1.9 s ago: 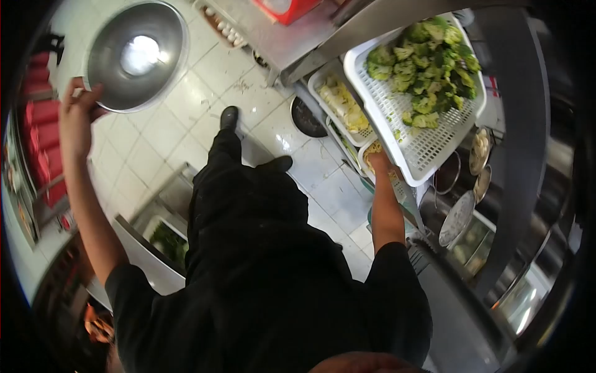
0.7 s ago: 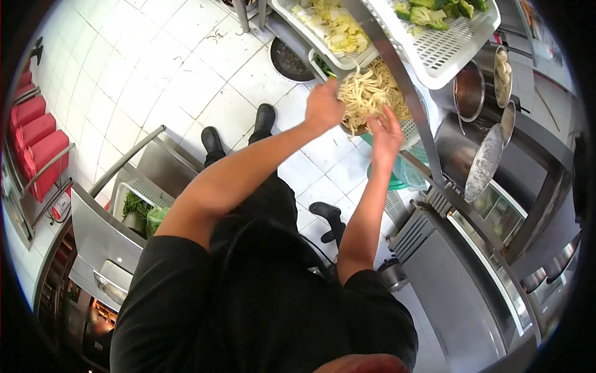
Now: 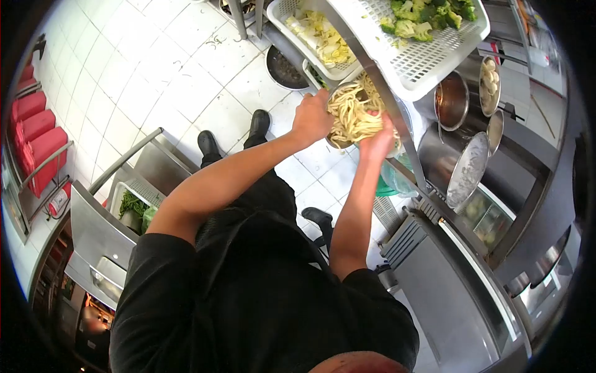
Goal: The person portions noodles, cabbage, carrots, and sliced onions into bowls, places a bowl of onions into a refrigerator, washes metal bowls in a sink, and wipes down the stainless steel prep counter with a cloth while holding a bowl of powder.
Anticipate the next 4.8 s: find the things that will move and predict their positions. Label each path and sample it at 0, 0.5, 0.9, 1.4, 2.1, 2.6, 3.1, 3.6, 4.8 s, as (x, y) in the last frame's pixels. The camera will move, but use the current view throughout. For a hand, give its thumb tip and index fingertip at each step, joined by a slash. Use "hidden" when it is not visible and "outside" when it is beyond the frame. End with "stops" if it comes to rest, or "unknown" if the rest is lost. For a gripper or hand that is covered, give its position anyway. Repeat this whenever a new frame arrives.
steel mixing bowl: (354, 116) (347, 112) (335, 140) (261, 133) hidden hidden hidden hidden hidden
portion of yellow noodles: (356, 112) (348, 109) (338, 139) (248, 132) hidden hidden hidden hidden hidden
left hand: (326, 115)/(324, 100) (314, 103)/(312, 98) (309, 118)/(307, 110) (215, 140)/(206, 131) unknown
right hand: (384, 113)/(381, 109) (358, 118)/(373, 116) (375, 101)/(359, 96) (241, 172)/(247, 160) unknown

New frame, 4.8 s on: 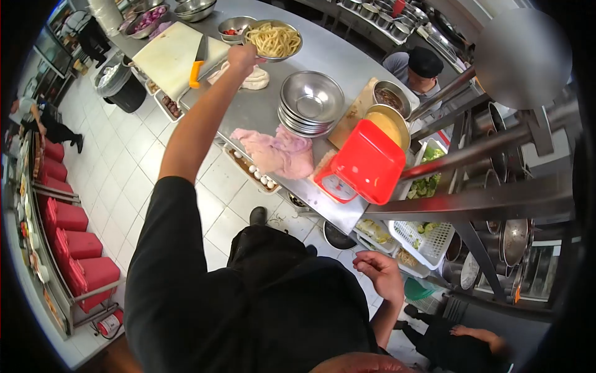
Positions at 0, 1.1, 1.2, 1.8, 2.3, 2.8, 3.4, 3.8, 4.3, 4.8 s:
steel mixing bowl: (273, 40) (293, 57) stops
portion of yellow noodles: (273, 40) (295, 58) stops
steel mixing bowl: (312, 97) (312, 97) (312, 97) (313, 96) (316, 95) (302, 204) (343, 268) (355, 249) (374, 231) (369, 246)
portion of chopped cabbage: hidden hidden hidden hidden hidden hidden (373, 221) (377, 211) (375, 233) (369, 245)
left hand: (255, 45)/(255, 45) (284, 58)/(268, 67) (278, 58)/(265, 70) (296, 76)/(294, 69) (290, 69)/(288, 69) (254, 227)/(251, 225) (331, 280)/(327, 279) (345, 262)/(341, 261) (366, 243)/(362, 240) (356, 257)/(352, 256)
right hand: (359, 266)/(357, 256) (342, 271)/(340, 271) (350, 273)/(349, 273) (342, 267)/(340, 269) (356, 262)/(355, 261) (390, 278)/(391, 271) (372, 213)/(381, 208) (375, 214)/(380, 209) (377, 238)/(377, 229) (374, 245)/(383, 233)

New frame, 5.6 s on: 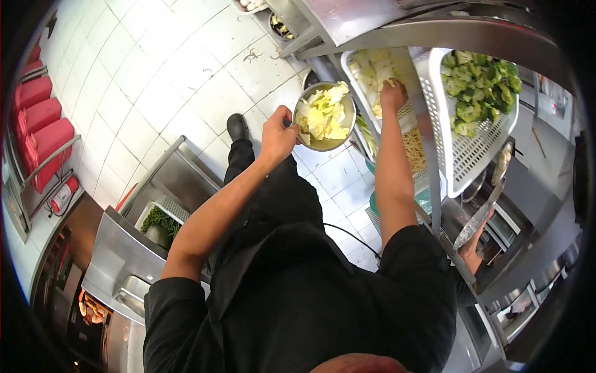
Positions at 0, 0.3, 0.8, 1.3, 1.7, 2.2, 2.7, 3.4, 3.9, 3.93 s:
steel mixing bowl: (325, 116) (334, 118) (362, 213) (474, 232) (500, 211) (489, 182) (481, 180) (480, 185) (495, 199) (497, 193)
portion of chopped cabbage: (324, 114) (333, 116) (361, 213) (473, 237) (500, 220) (492, 196) (483, 200) (483, 202) (498, 210) (500, 203)
handful of pale slices: hidden hidden hidden hidden hidden hidden (510, 244) (518, 239) (493, 202) (495, 195)
left hand: (297, 126)/(292, 123) (304, 123)/(300, 119) (320, 201)/(319, 190) (449, 225)/(451, 218) (486, 200)/(488, 192) (477, 177)/(485, 165) (479, 177)/(482, 168) (479, 191)/(488, 169) (483, 195)/(488, 181) (482, 188)/(487, 172)
right hand: (381, 80)/(392, 78) (380, 112)/(390, 106) (397, 195)/(413, 184) (509, 171)/(513, 166) (506, 161)/(508, 156) (499, 194)/(506, 187) (504, 251)/(508, 236) (509, 247)/(518, 234) (484, 206)/(483, 202) (484, 204)/(483, 200)

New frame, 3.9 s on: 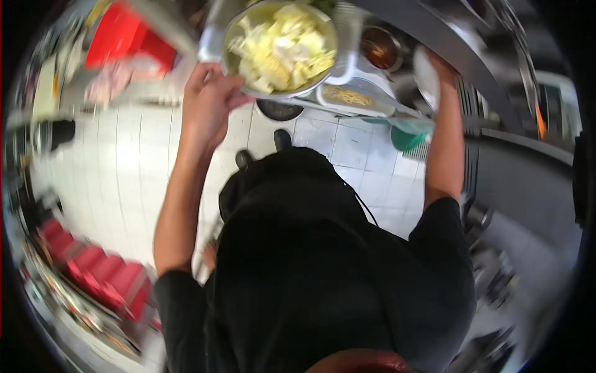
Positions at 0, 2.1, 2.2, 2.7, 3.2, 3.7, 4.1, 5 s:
steel mixing bowl: (280, 48) hidden hidden (296, 186) (294, 168) (186, 196) (111, 215) (90, 152)
portion of chopped cabbage: (282, 49) hidden hidden (297, 187) (296, 168) (187, 197) (111, 215) (91, 151)
handful of pale slices: hidden hidden hidden (359, 164) (291, 190) (197, 211) (121, 228) (90, 167)

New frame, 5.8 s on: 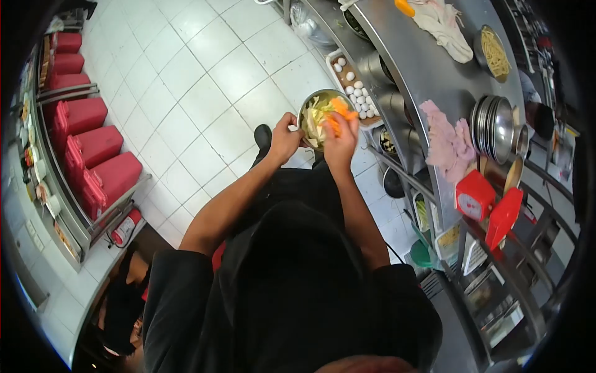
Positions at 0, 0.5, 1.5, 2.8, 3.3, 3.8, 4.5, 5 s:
steel mixing bowl: (326, 119) (270, 74) outside hidden hidden outside hidden hidden
portion of chopped cabbage: (319, 121) (290, 83) outside hidden hidden (399, 5) outside outside
handful of carrot strips: (339, 113) (257, 70) outside hidden hidden outside hidden hidden
left hand: (303, 131)/(298, 125) (227, 94)/(217, 83) unknown
right hand: (333, 124)/(338, 115) (347, 70)/(355, 62) outside unknown

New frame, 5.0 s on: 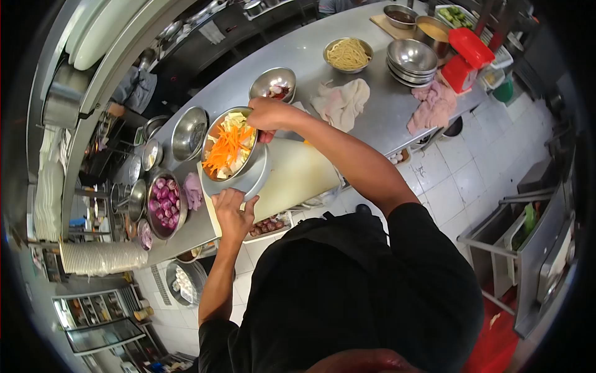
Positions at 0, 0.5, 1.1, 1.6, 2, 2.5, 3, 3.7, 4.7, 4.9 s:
steel mixing bowl: (347, 55) (347, 55) (347, 55) (338, 50) (290, 49) (273, 58) stops
portion of yellow noodles: (347, 53) (347, 53) (347, 53) (337, 50) (290, 50) (273, 58) stops
steel mixing bowl: (230, 144) (222, 140) (222, 92) (226, 98) stops
portion of chopped cabbage: (238, 140) (229, 137) (227, 88) (231, 92) stops
handful of carrot strips: (226, 146) (217, 143) (218, 94) (222, 100) stops
white serving bowl: (238, 173) (233, 155) (229, 104) (233, 108) stops
off-white cloth: (341, 103) (341, 103) (341, 103) (341, 103) (341, 103) (341, 103) (357, 95) (358, 108) stops
orange-handled knife: (307, 143) (307, 143) (307, 143) (307, 143) (307, 143) (307, 143) (307, 143) (303, 143) (228, 244) (227, 256)
left hand: (256, 199)/(245, 199) (246, 177)/(237, 179) (241, 118)/(235, 118) (243, 121)/(241, 118) (232, 141)/(224, 138) (241, 185)/(234, 183) (337, 107)/(331, 99) (206, 215)/(200, 213) (248, 326)/(247, 325) (261, 336)/(262, 336)
right hand: (256, 122)/(253, 122) (250, 114)/(259, 123) (351, 80)/(352, 87) (356, 59)/(356, 59) (306, 52)/(306, 52) (307, 66)/(316, 67) (362, 109)/(355, 102) (308, 152)/(303, 139) (228, 241)/(231, 245) (226, 253)/(230, 256)

